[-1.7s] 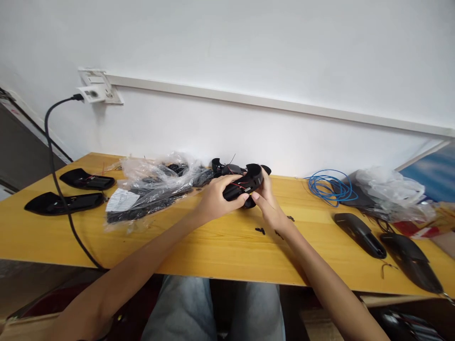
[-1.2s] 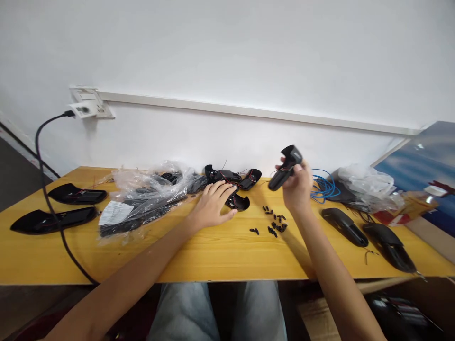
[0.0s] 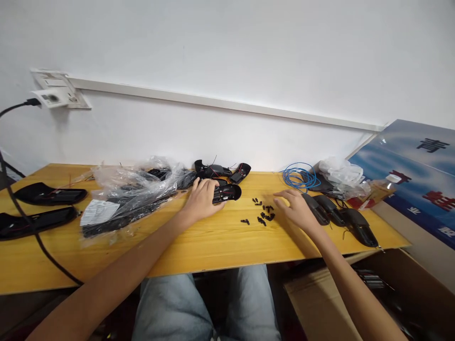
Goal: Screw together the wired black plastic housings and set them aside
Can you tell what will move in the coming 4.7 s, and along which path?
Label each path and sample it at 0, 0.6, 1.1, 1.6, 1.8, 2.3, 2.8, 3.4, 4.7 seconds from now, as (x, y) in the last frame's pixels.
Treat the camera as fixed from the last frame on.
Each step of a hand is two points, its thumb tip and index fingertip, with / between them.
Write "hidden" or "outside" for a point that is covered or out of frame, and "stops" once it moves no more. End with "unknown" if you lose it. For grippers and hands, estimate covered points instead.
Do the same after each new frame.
wired black plastic housing: (225, 193) (218, 182) (209, 174) (218, 181) (222, 183) (224, 185) (223, 186) (222, 191) (214, 194)
left hand: (224, 201)/(220, 189) (224, 185)/(225, 190) (217, 180)/(219, 189) (220, 181)/(221, 189) (222, 182)/(221, 189) (221, 184)/(217, 183) (224, 187)/(220, 183) (225, 188)/(219, 185) (220, 206)/(222, 187)
right hand: (275, 199)/(274, 196) (255, 198)/(252, 201) (224, 184)/(223, 178) (228, 182)/(227, 181) (227, 184)/(229, 181) (225, 187)/(225, 186) (223, 190)/(222, 181) (226, 191)/(225, 174) (227, 208)/(230, 180)

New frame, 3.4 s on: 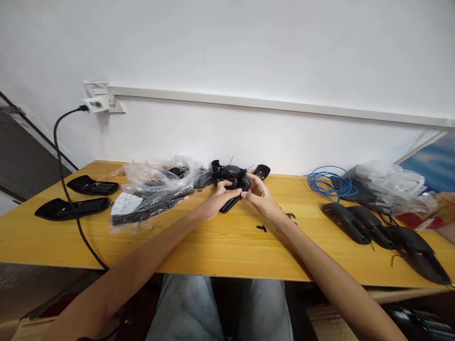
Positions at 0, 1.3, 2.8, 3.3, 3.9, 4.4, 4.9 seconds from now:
wired black plastic housing: (234, 191) (237, 196) (242, 187) (243, 186) (247, 187) (342, 207) (376, 202)
left hand: (241, 189)/(234, 185) (234, 208)/(237, 187) (238, 195)/(240, 181) (240, 197)/(241, 177) (244, 204)/(245, 177) (244, 207)/(248, 188) (246, 206)/(248, 197)
right hand: (241, 192)/(241, 174) (242, 210)/(246, 180) (244, 194)/(247, 179) (246, 193)/(252, 171) (258, 193)/(262, 170) (340, 209)/(349, 194) (364, 209)/(394, 191)

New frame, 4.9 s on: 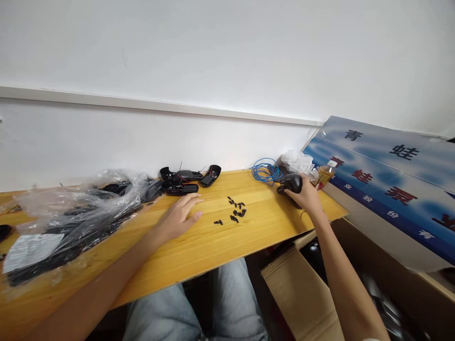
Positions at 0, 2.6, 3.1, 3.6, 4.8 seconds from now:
wired black plastic housing: hidden hidden hidden outside (179, 191)

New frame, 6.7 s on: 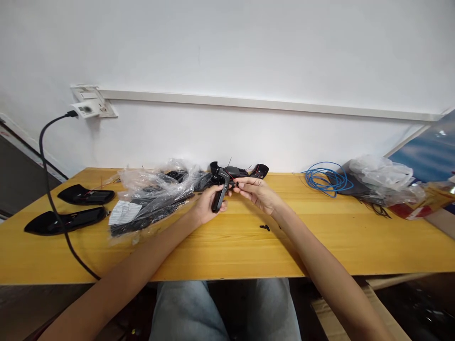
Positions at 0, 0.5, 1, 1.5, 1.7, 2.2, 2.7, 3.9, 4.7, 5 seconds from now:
left hand: (226, 186)/(228, 189) (230, 187)/(227, 188) (230, 188)/(227, 185) (228, 189)/(226, 188) (227, 189)/(226, 186) (226, 186)/(224, 188) (222, 186)/(217, 188) (230, 187)/(227, 188) (231, 189)/(229, 190) (233, 191)/(231, 191)
right hand: (237, 185)/(234, 181) (233, 189)/(232, 186) (232, 191)/(233, 188) (231, 192)/(235, 187) (230, 191)/(234, 187) (230, 191)/(232, 188) (229, 190)/(232, 189) (231, 186)/(234, 187) (230, 190)/(233, 189) (232, 187)/(235, 187)

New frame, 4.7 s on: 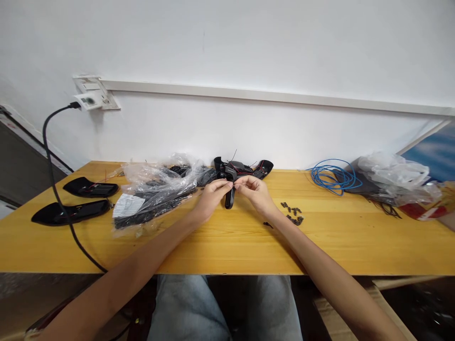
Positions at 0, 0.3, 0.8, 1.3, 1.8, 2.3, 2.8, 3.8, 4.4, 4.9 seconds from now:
left hand: (234, 184)/(233, 185) (237, 186)/(235, 186) (238, 188)/(235, 189) (234, 188)/(233, 191) (238, 194)/(230, 179) (233, 195)/(230, 175) (231, 202)/(230, 182) (232, 201)/(236, 181) (234, 197)/(236, 186) (235, 193)/(230, 178)
right hand: (234, 185)/(237, 184) (236, 182)/(239, 182) (237, 185)/(239, 185) (232, 191)/(231, 175) (235, 189)/(235, 170) (235, 194)/(239, 168) (237, 203)/(236, 170) (237, 201)/(242, 166) (236, 194)/(240, 169) (239, 188)/(241, 173)

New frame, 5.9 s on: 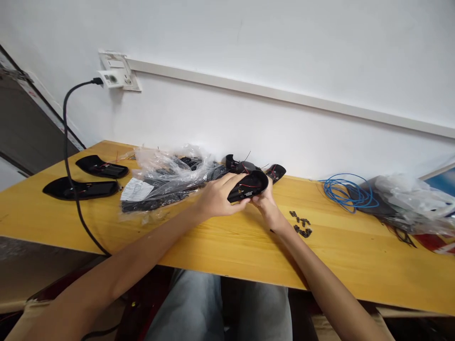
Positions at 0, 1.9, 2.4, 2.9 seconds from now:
wired black plastic housing: (248, 187) hidden (325, 226) (365, 235)

